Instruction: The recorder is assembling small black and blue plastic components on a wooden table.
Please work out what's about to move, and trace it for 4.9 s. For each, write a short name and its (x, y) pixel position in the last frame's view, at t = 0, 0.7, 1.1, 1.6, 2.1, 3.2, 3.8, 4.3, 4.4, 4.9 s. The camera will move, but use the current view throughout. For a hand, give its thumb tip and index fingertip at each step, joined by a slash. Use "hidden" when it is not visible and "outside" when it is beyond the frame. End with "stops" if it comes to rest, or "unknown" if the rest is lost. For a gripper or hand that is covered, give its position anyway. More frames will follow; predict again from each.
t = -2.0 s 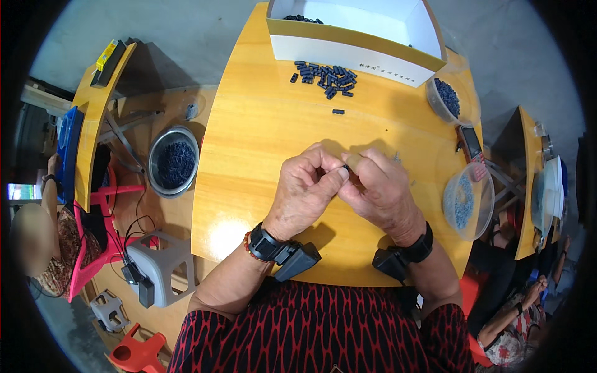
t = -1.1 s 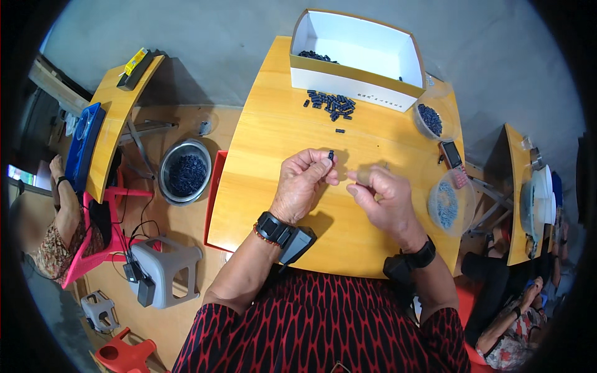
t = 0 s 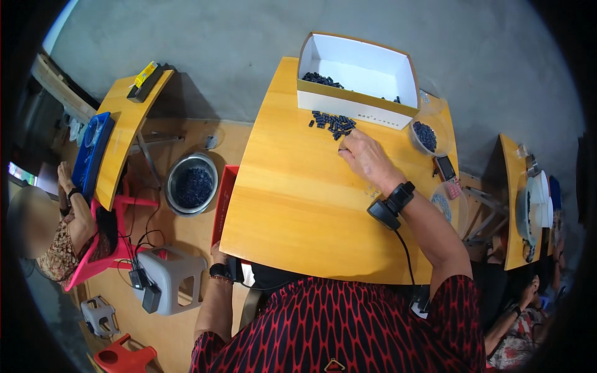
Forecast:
handful of black plastic components: hidden hidden hidden hidden hidden (332, 100) (337, 104) (345, 105) (347, 103) (362, 92)
left hand: (225, 234)/(228, 235) (228, 237)/(232, 236) (185, 223)/(183, 222) (163, 232)/(160, 228) (281, 122)/(263, 109) (306, 123)/(292, 114) (299, 120)/(295, 124) (300, 118)/(296, 122) (300, 115)/(297, 121) (309, 110)/(305, 109)
right hand: (346, 152)/(346, 147) (386, 101)/(387, 84) (382, 116)/(386, 113) (384, 137)/(375, 124) (382, 144)/(372, 127) (325, 119)/(328, 92) (334, 115)/(334, 103) (340, 109)/(338, 100) (342, 108)/(339, 99) (352, 93)/(350, 86)

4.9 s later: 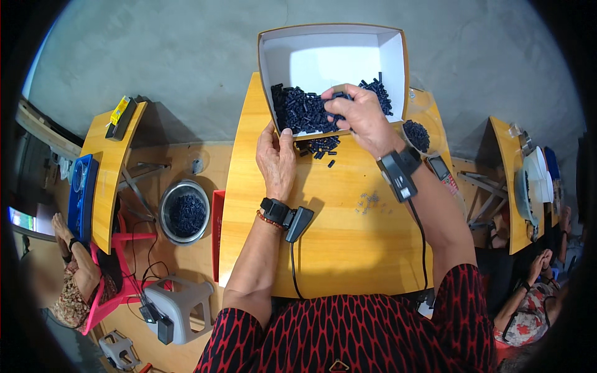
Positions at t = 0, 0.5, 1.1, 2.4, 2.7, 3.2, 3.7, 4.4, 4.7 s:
handful of black plastic components: (338, 103) (315, 172) (313, 163) (318, 167) (318, 167) (318, 167) (318, 167) (316, 178) (319, 191)
left hand: (284, 130)/(281, 128) (287, 130)/(276, 123) (304, 138)/(303, 129) (270, 137)/(265, 126) (257, 138)/(246, 123) (268, 128)/(267, 108) (271, 141)/(271, 121) (306, 164)/(310, 141) (309, 177)/(312, 154)
right hand: (328, 105)/(324, 98) (313, 183)/(312, 176) (309, 184)/(311, 175) (340, 143)/(336, 135) (341, 141)/(337, 134) (361, 162)/(357, 154) (337, 152)/(332, 138) (316, 166)/(315, 146) (319, 178)/(316, 158)

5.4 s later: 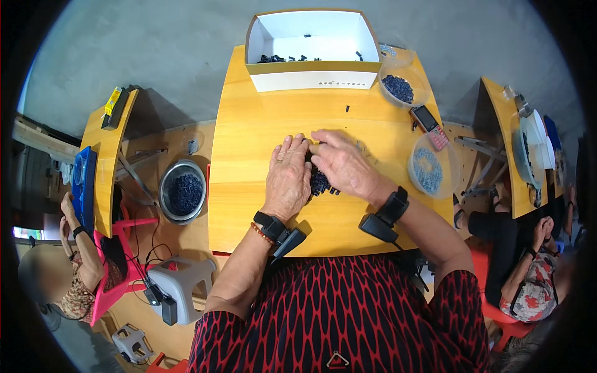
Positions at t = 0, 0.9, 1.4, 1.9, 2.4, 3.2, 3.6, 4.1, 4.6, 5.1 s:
handful of black plastic components: (318, 175) (330, 171) (330, 175) (322, 185) (328, 180) (321, 178) stops
tiny black plastic pin: hidden hidden hidden hidden (349, 211) (345, 214) (386, 199) (389, 192) hidden hidden
left hand: (305, 165)/(305, 142) (319, 170)/(312, 142) (319, 175)/(312, 145) (312, 174)/(307, 145) (301, 165)/(295, 143) (288, 185)/(277, 159) (271, 176)/(268, 165) (273, 180)/(271, 176) (279, 187)/(277, 184) (290, 191)/(290, 187)

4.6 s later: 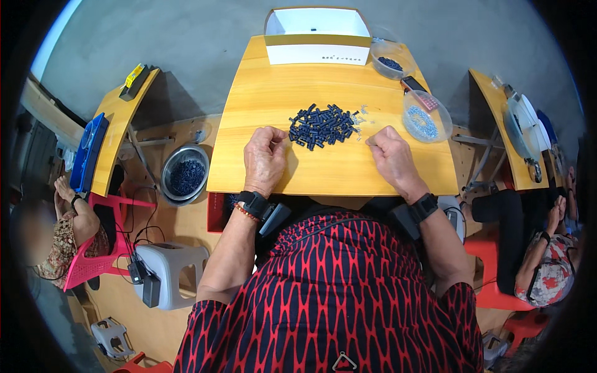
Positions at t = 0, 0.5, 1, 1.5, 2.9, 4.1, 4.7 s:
left hand: (283, 142)/(281, 137) (293, 145)/(294, 140) (298, 144)/(295, 141) (292, 147)/(292, 140) (279, 140)/(276, 136) (321, 150)/(318, 143) (327, 151)/(323, 149)
right hand: (375, 146)/(373, 142) (369, 139)/(368, 136) (365, 138)/(368, 142) (369, 136)/(370, 132) (373, 138)/(370, 134) (332, 143)/(333, 139) (339, 151)/(339, 145)

